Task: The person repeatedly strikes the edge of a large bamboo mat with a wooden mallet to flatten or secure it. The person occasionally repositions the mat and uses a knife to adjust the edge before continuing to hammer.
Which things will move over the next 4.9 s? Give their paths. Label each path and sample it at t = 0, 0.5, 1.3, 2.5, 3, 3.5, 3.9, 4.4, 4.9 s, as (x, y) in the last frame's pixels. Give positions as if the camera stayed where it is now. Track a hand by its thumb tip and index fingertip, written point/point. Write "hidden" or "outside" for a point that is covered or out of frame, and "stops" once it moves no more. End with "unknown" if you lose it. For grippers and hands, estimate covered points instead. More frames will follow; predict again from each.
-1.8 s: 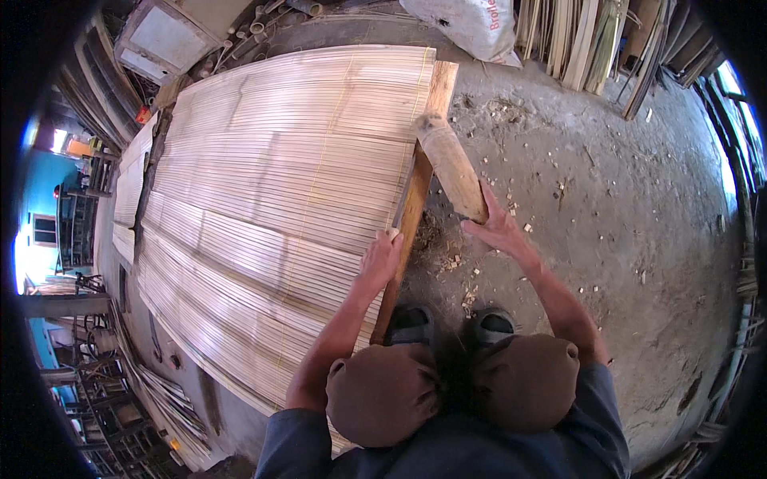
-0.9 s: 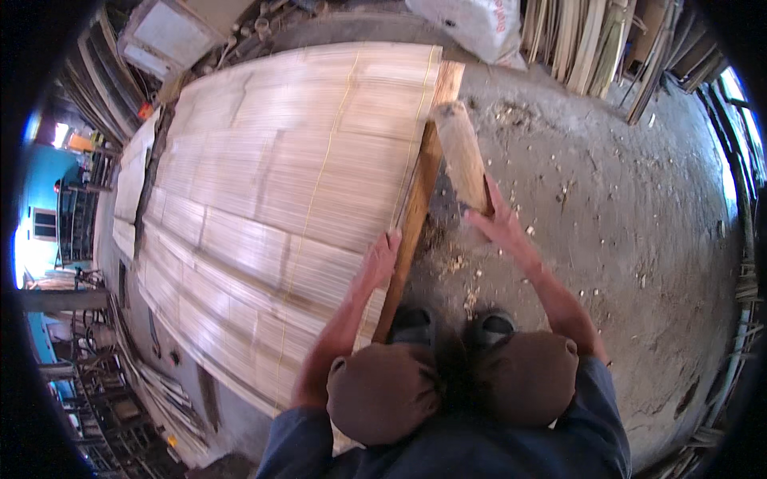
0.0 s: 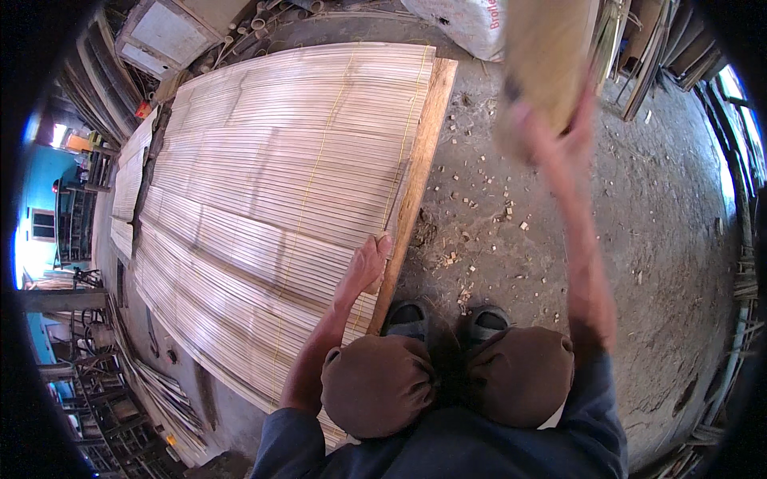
thick bamboo mallet: (545, 60) (474, 175) (496, 191) (463, 182) (459, 191) (464, 153) (494, 120) (553, 59) (450, 209)
long knife with wooden handle: (391, 216) (398, 212) (401, 212) (398, 219) (394, 221) (397, 223) (392, 230) (391, 231) (400, 232)
left hand: (388, 246)/(379, 244) (395, 246)/(383, 245) (399, 245)/(384, 243) (395, 246)/(380, 244) (395, 245)/(389, 248) (392, 256)/(392, 247) (391, 268)/(393, 252) (388, 268)/(387, 253) (400, 258)/(386, 255)
right hand: (518, 109)/(575, 68) (467, 219)/(483, 180) (490, 221)/(502, 204) (467, 231)/(486, 186) (462, 237)/(479, 200) (473, 213)/(499, 163) (494, 168)/(534, 122) (515, 101)/(582, 42) (461, 256)/(474, 212)

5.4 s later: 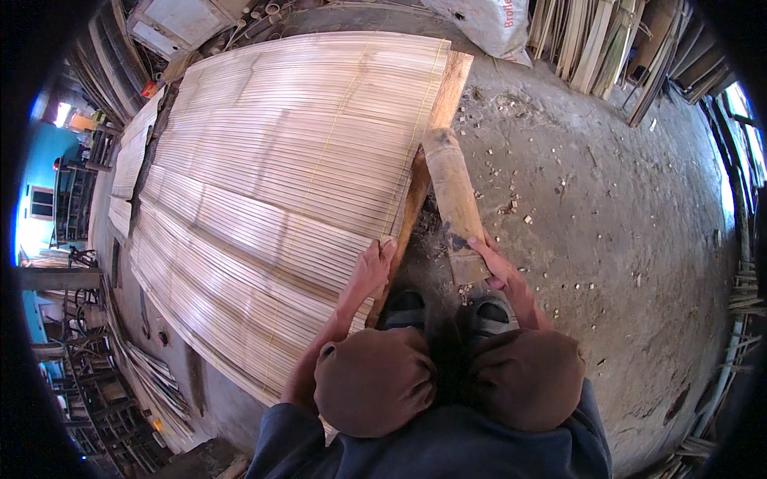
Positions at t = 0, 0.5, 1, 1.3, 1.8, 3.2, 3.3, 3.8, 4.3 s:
thick bamboo mallet: (454, 201) (572, 48) (460, 182) (461, 180) (649, 60) (470, 167) (480, 182) (637, 54) (480, 195)
left hand: (393, 260)/(391, 245) (394, 261)/(388, 247) (402, 253)/(386, 248) (400, 251)/(387, 252) (395, 249)/(383, 257) (386, 265)/(374, 260) (390, 253)/(378, 254) (390, 253)/(379, 260) (390, 253)/(378, 253)
right hand: (467, 241)/(468, 225) (540, 91)/(600, 47) (467, 223)/(479, 196) (462, 224)/(476, 194) (558, 136)/(626, 106) (470, 226)/(489, 188) (476, 226)/(496, 194) (589, 107)/(655, 86) (480, 254)/(502, 210)

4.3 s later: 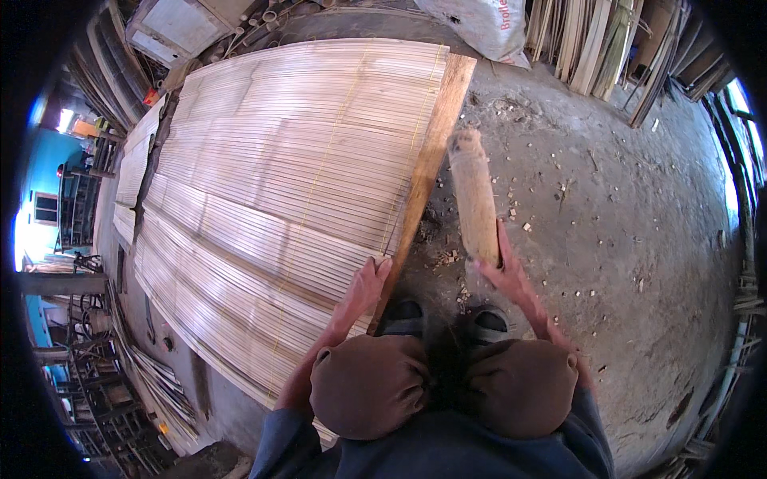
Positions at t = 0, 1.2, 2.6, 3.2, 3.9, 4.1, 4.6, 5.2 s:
thick bamboo mallet: (476, 206) (463, 222) (470, 224) (477, 219) (462, 219) (465, 222) (486, 243) (479, 242)
long knife with wooden handle: (389, 237) (385, 232) (383, 233) (378, 219) (377, 205) (393, 203) (390, 240) (391, 242)
left hand: (387, 265)/(375, 264) (379, 247)/(368, 265) (384, 249)/(371, 262) (380, 227)/(371, 256) (370, 209)/(371, 240) (384, 218)/(383, 243) (392, 258)/(387, 272) (388, 263)/(385, 277)
right hand: (476, 265)/(498, 220) (483, 289)/(500, 241) (496, 288)/(506, 242) (503, 281)/(516, 239) (503, 276)/(508, 234) (500, 274)/(507, 226) (492, 291)/(507, 255) (480, 291)/(498, 257)

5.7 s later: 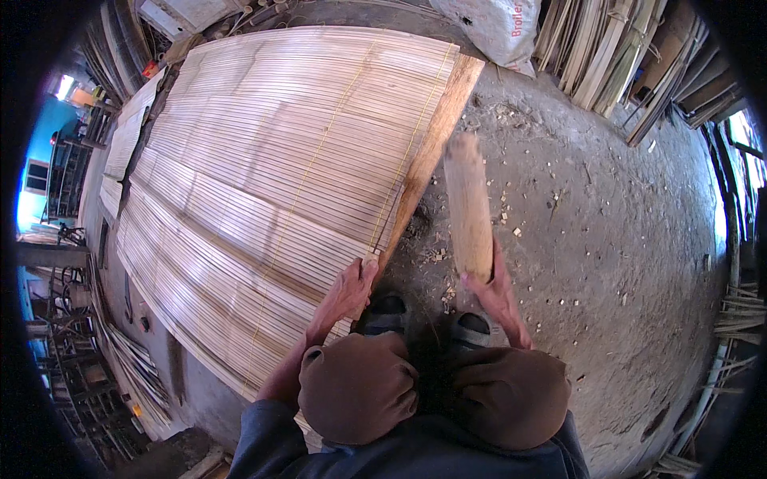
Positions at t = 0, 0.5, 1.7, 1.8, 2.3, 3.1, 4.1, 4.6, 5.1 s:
thick bamboo mallet: (469, 216) (438, 181) (454, 228) (450, 231) (452, 224) (447, 144) (477, 225) (480, 181) (456, 197)
left hand: (376, 261)/(369, 275) (373, 262)/(363, 272) (389, 277)/(370, 275) (386, 276)/(371, 274) (381, 283)/(374, 277) (380, 276)/(366, 275) (383, 250)/(380, 269) (387, 250)/(382, 268) (388, 259)/(375, 270)
right hand: (467, 273)/(495, 233) (465, 233)/(503, 179) (464, 291)/(484, 247) (457, 288)/(480, 244) (459, 287)/(483, 245) (502, 188)/(484, 136) (472, 265)/(490, 241) (476, 247)/(509, 207) (467, 260)/(487, 212)

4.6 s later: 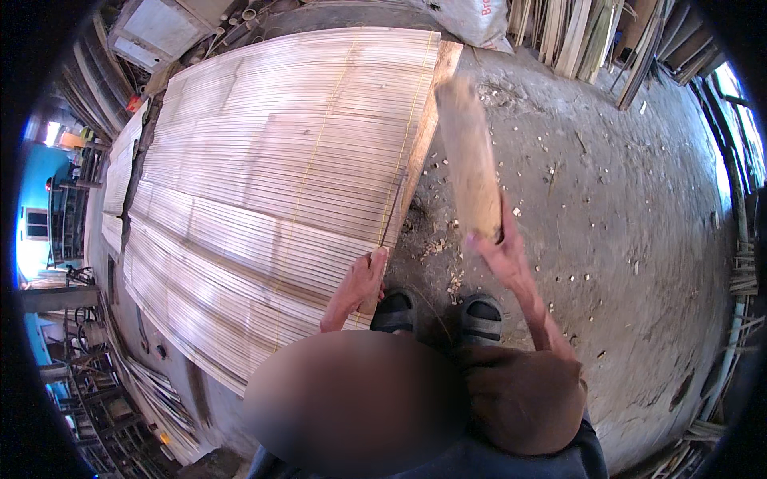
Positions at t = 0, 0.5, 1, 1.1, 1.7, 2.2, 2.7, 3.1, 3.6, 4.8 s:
thick bamboo mallet: (470, 165) (449, 185) (464, 169) (474, 150) (450, 188) (572, 79) (449, 197) (482, 119) (612, 139) (444, 193)
long knife with wooden handle: (386, 231) (384, 230) (389, 230) (395, 234) (389, 232) (396, 237) (390, 244) (393, 241) (378, 253) (390, 252)
left hand: (386, 248)/(384, 267) (389, 257)/(379, 270) (392, 257)/(377, 265) (396, 253)/(387, 273) (388, 254)/(385, 281) (393, 260)/(385, 280) (385, 252)/(377, 278) (387, 265)/(378, 286) (379, 267)/(379, 300) (391, 281)/(379, 296)
right hand: (474, 233)/(503, 187) (469, 248)/(483, 196) (473, 234)/(499, 184) (485, 228)/(513, 174) (464, 242)/(481, 190) (539, 162)/(608, 102) (467, 247)/(475, 198) (487, 222)/(529, 152) (549, 177)/(572, 134) (458, 254)/(471, 204)

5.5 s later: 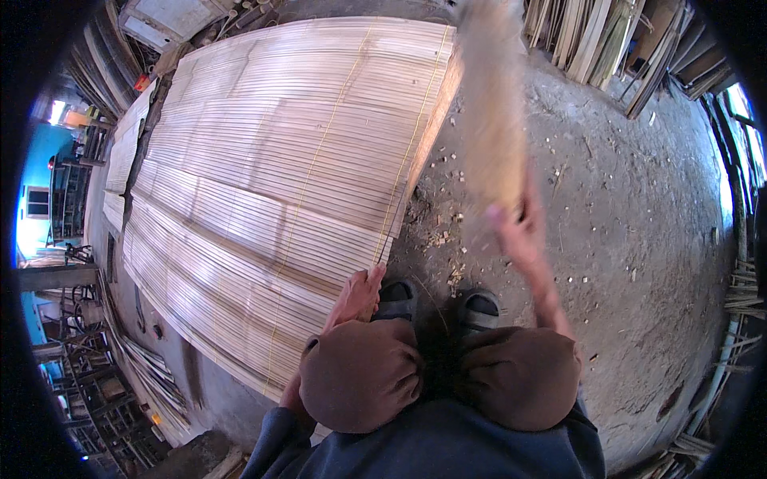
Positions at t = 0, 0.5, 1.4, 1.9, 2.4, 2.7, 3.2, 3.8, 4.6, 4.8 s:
thick bamboo mallet: (494, 114) (464, 192) (429, 209) (484, 120) (440, 202) (462, 137) (431, 217) (510, 216) (518, 226) (518, 226)
long knife with wooden handle: (382, 248) (387, 249) (382, 255) (386, 251) (377, 260) (381, 254) (377, 258) (381, 250) (574, 235) (559, 215)
left hand: (382, 267)/(378, 290) (389, 279)/(372, 276) (384, 279)/(376, 291) (377, 292)/(370, 274) (375, 304)/(374, 285) (373, 297)/(369, 274) (373, 288)/(362, 290) (369, 274)/(371, 296) (410, 269)/(405, 263) (325, 303)/(313, 297)
right hand: (491, 202)/(527, 153) (469, 257)/(491, 207) (468, 236)/(498, 182) (473, 217)/(519, 145) (461, 247)/(487, 190) (465, 225)/(502, 165) (458, 265)/(484, 212) (511, 276)/(532, 240) (568, 247)/(577, 231) (567, 244)/(576, 233)

